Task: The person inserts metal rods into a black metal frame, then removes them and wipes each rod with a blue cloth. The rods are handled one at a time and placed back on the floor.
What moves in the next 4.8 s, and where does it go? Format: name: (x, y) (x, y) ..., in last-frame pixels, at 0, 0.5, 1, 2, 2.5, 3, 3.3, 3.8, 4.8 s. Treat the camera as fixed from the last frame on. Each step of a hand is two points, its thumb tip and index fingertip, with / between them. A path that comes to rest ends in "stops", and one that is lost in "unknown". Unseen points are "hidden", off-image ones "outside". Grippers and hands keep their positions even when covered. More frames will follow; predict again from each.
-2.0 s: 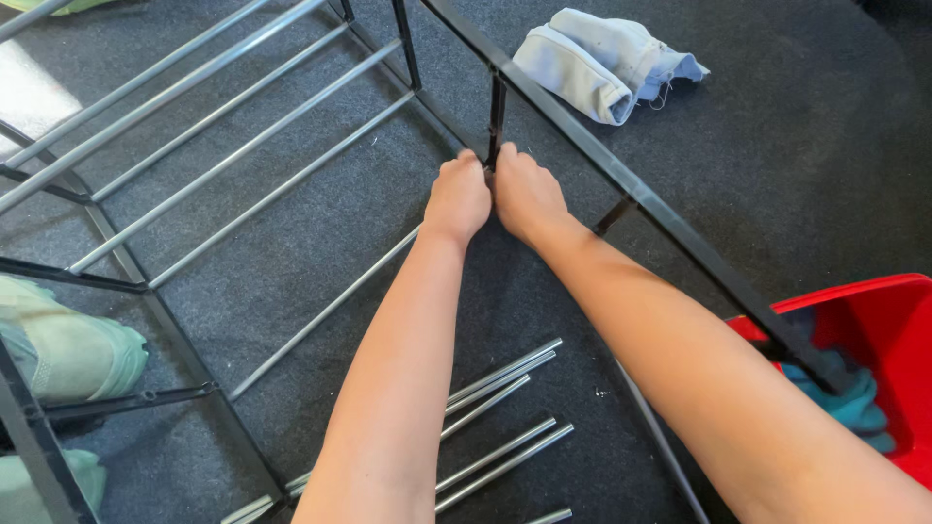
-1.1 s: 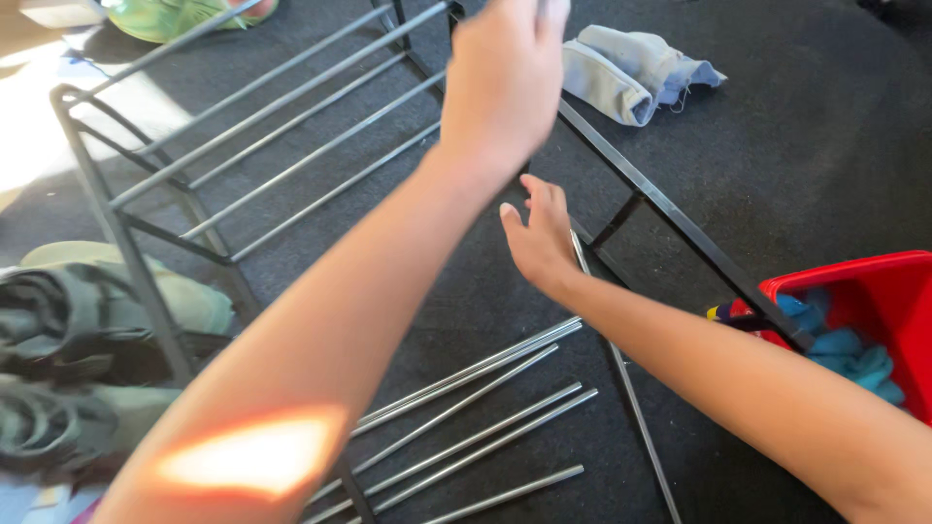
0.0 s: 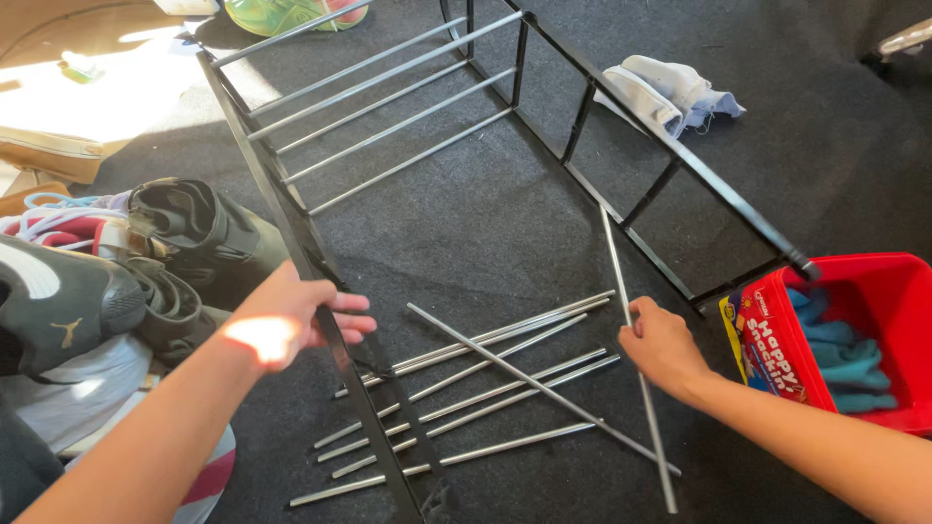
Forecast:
black metal side frame: (317, 298) (343, 279) (399, 246) (559, 165) (561, 165) (620, 245) (607, 248) (595, 242) (607, 274)
black metal side frame: (580, 124) (587, 73) (594, 39) (591, 2) (581, 10) (553, 31) (543, 34) (532, 33) (540, 43)
silver metal rod: (636, 357) (574, 351) (523, 324) (520, 327) (520, 327) (520, 327) (520, 327) (520, 327) hidden
silver metal rod: (386, 76) (386, 76) (386, 76) (386, 76) (386, 76) (386, 76) (469, 99) (473, 98) (459, 134)
silver metal rod: (400, 125) (400, 125) (400, 125) (400, 125) (400, 125) (400, 125) (400, 125) (400, 125) (465, 192)
left hand: (329, 291)/(323, 272) (338, 232)/(335, 223) (382, 188)/(378, 187) (373, 119)/(377, 58) (445, 149)/(440, 100) (485, 262)/(503, 219) (515, 254)/(507, 242) (506, 248)/(497, 244) (466, 136)/(472, 139)
right hand: (624, 332)/(632, 314) (563, 338)/(556, 335) (513, 387)/(499, 331) (650, 259)/(659, 243) (624, 281)/(618, 279) (503, 180)/(500, 180) (479, 179)/(473, 186) (496, 152)/(487, 165) (466, 229)/(469, 245)

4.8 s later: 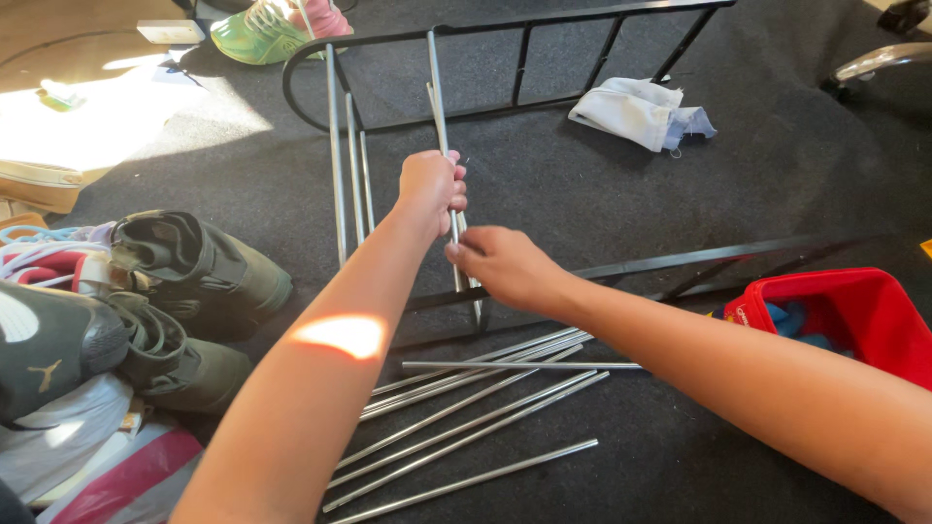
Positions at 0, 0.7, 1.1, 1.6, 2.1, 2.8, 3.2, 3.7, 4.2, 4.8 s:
black metal side frame: (597, 291) (619, 355) (619, 355) (619, 355) (619, 355) (619, 355) (594, 315) (596, 295) stops
black metal side frame: (521, 64) (524, 51) (502, 53) (516, 44) (458, 86) stops
silver metal rod: (444, 153) (434, 223) (452, 258) (478, 269) (490, 247) (550, 392) (553, 388) hidden hidden hidden
silver metal rod: (453, 211) (424, 219) (424, 219) (424, 219) (424, 219) (427, 240) (429, 239) (431, 243) (433, 231) (429, 229)
left hand: (451, 154)/(458, 157) (450, 246)/(454, 250) (412, 109)/(425, 113) (384, 48)/(413, 70) (274, 88)/(320, 104) (469, 282)/(454, 307) (470, 289)/(474, 301) (461, 280)/(471, 289) (465, 276)/(468, 284) (521, 347)/(499, 349)
right hand: (455, 248)/(458, 263) (432, 59)/outside (401, 62)/(399, 45) (408, 42)/(407, 46) (434, 179)/(423, 208) (519, 418)/(506, 410) (512, 353)/(501, 339) (490, 358)/(503, 361) (510, 319)/(496, 316) (465, 287)/(457, 292)

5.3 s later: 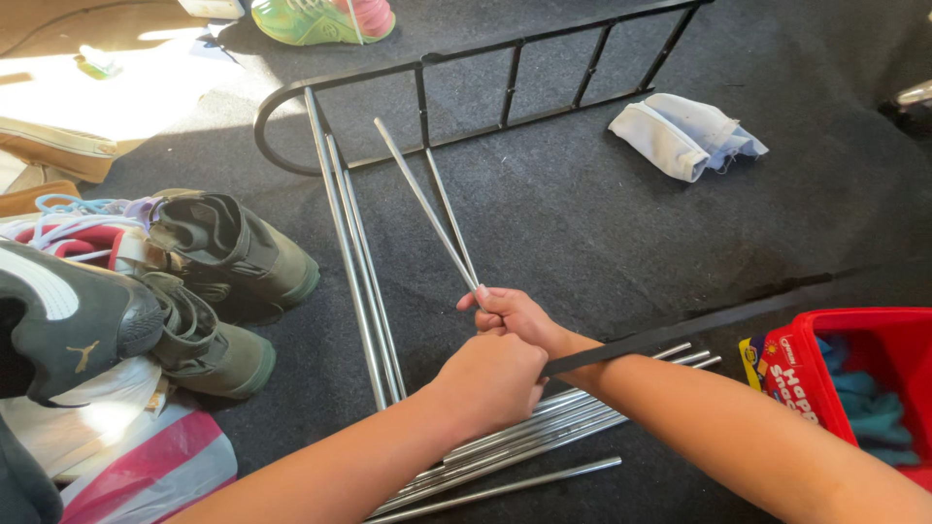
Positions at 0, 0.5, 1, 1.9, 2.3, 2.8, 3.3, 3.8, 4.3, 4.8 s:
black metal side frame: (641, 345) (633, 329) (635, 320) (631, 318) (640, 292) (651, 237) (623, 235) (624, 249) (625, 211) (623, 207)
black metal side frame: (510, 84) (510, 84) (510, 84) (510, 84) (508, 70) (512, 58) (504, 55) (532, 52) (512, 46) (516, 33)
silver metal rod: (437, 226) (448, 225) (452, 201) (375, 252) stops
silver metal rod: (460, 245) (460, 245) (460, 245) (467, 248) (462, 251) (493, 221) (472, 217) (486, 203) (493, 190) (481, 186)
left hand: (542, 382)/(527, 381) (542, 374)/(526, 373) (540, 371)/(524, 371) (520, 425)/(514, 408) (517, 360)/(502, 336) (525, 331)/(503, 335) (502, 313)/(490, 320) (501, 314)/(485, 317) (516, 291)/(504, 291) (501, 291)/(482, 301)
right hand: (477, 290)/(463, 306) (479, 279)/(465, 291) (483, 262)/(479, 278) (486, 303)/(492, 301) (474, 279)/(465, 286) (506, 242)/(501, 251) (489, 241)/(483, 243) (493, 219)/(508, 230) (507, 224)/(515, 219) (494, 205)/(485, 216)

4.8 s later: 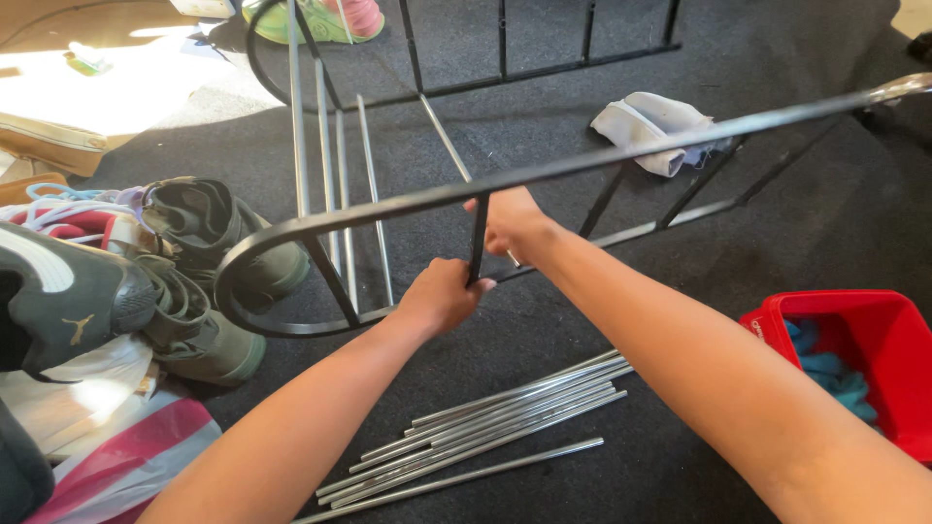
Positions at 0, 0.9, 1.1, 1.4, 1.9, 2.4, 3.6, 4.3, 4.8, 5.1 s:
black metal side frame: (604, 201) (561, 230) (556, 240) (552, 251) (551, 260) (538, 254) (604, 212) (645, 210) (645, 213) (651, 176)
black metal side frame: (502, 36) (470, 48) (472, 48) (472, 48) (472, 48) (472, 48) (463, 32) (479, 41) (453, 55) (433, 51)
silver metal rod: (376, 204) (376, 204) (376, 204) (376, 204) (376, 204) (374, 213) (486, 391) stops
silver metal rod: (469, 179) (520, 291) (520, 357) (523, 372) (496, 396) (520, 354) stops
silver metal rod: (297, 109) (297, 109) (297, 109) (297, 109) (297, 109) (297, 109) (297, 109) (399, 149) (395, 172) (413, 158)
left hand: (489, 282)/(471, 293) (446, 303)/(446, 292) (436, 305)/(435, 292) (427, 305)/(427, 299) (410, 325)/(387, 335) (395, 313)/(377, 323) (375, 373)/(355, 401) (484, 280)/(478, 278) (529, 298)/(521, 282) (564, 241)/(552, 245)
right hand: (483, 202)/(474, 212) (578, 386)/(576, 391) (601, 435)/(599, 434) (607, 458)/(604, 457) (590, 413)/(581, 401) (506, 302)/(522, 237) (606, 182)/(602, 189) (490, 316)/(500, 283) (523, 327)/(548, 294) (555, 257)/(576, 231)

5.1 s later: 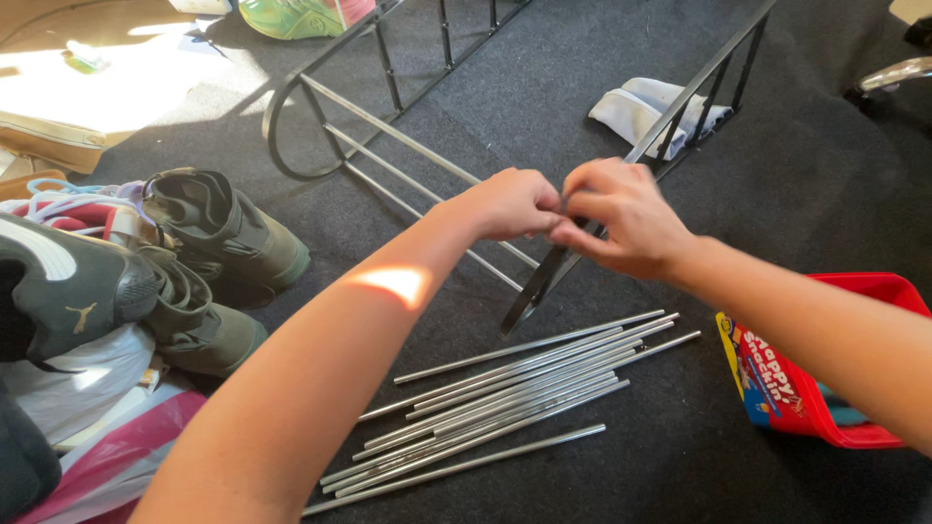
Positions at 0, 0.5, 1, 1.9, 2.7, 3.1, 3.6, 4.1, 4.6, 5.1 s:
black metal side frame: (648, 163) (684, 178) (690, 174) (711, 160) (684, 148) stops
black metal side frame: (430, 41) (457, 45) (449, 56) (454, 53) (445, 53) (445, 54) (446, 53) (446, 53) (442, 57) (455, 61)
silver metal rod: (408, 141) (473, 165) (485, 172) (485, 193) (477, 181) (487, 192) (471, 381) stops
silver metal rod: (425, 192) (425, 192) (425, 192) (425, 192) (425, 192) (425, 192) (425, 192) (425, 192) (476, 210) (477, 264)
left hand: (562, 230)/(550, 234) (606, 259)/(623, 258) (630, 279)/(642, 269) (623, 287)/(648, 283) (338, 108)/(340, 98) (339, 104)/(344, 94) (385, 120)/(388, 93) (491, 183)/(499, 178) (361, 142)/(335, 117) (366, 134)/(346, 123)
right hand: (553, 245)/(573, 219) (596, 276)/(607, 260) (635, 274)/(634, 271) (612, 206)/(613, 224) (552, 234)/(545, 255) (575, 244)/(575, 259) (561, 400)/(566, 393) (558, 340)/(536, 311) (477, 229)/(473, 219) (471, 247)/(448, 257)

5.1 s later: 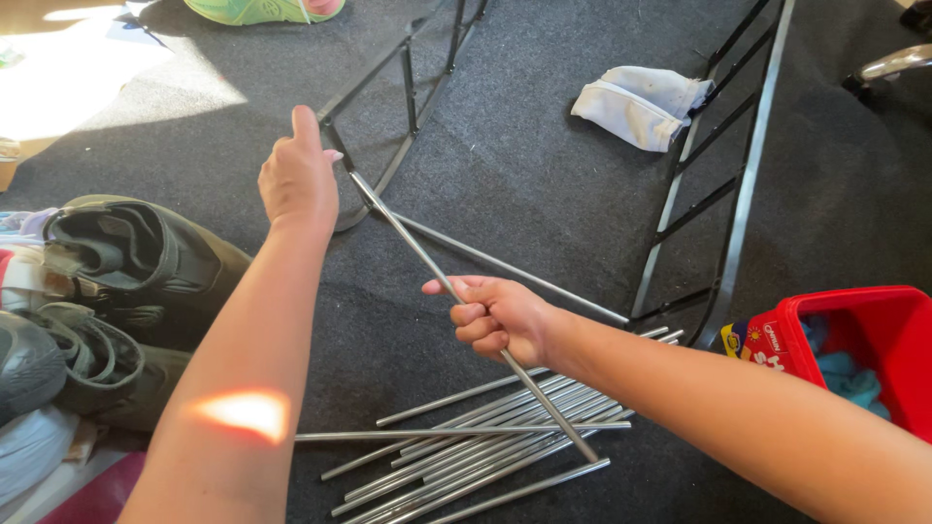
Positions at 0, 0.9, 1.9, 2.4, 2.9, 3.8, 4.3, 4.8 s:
black metal side frame: (714, 167) (714, 167) (662, 161) (671, 138) (649, 137) (693, 158) stops
black metal side frame: (430, 61) (432, 45) (432, 45) (425, 42) (418, 34) (418, 34) (423, 48) (386, 55)
silver metal rod: (466, 309) (469, 384) (474, 319) stops
silver metal rod: (499, 265) (499, 265) (471, 217) (492, 222) (477, 227) (435, 245) (430, 231) (423, 231)
left hand: (330, 149)/(306, 138) (423, 185)/(428, 153) (563, 289)/(569, 272) (612, 273)/(623, 259) (563, 297)/(542, 294) (460, 276)/(476, 269) (311, 181)/(254, 170) (299, 140)/(315, 148)
right hand: (457, 279)/(431, 291) (543, 423)/(531, 419) (613, 272)/(613, 258) (611, 248)/(606, 260) (653, 226)/(642, 259) (491, 255)/(483, 269) (500, 282)/(512, 301) (507, 308)/(520, 334)

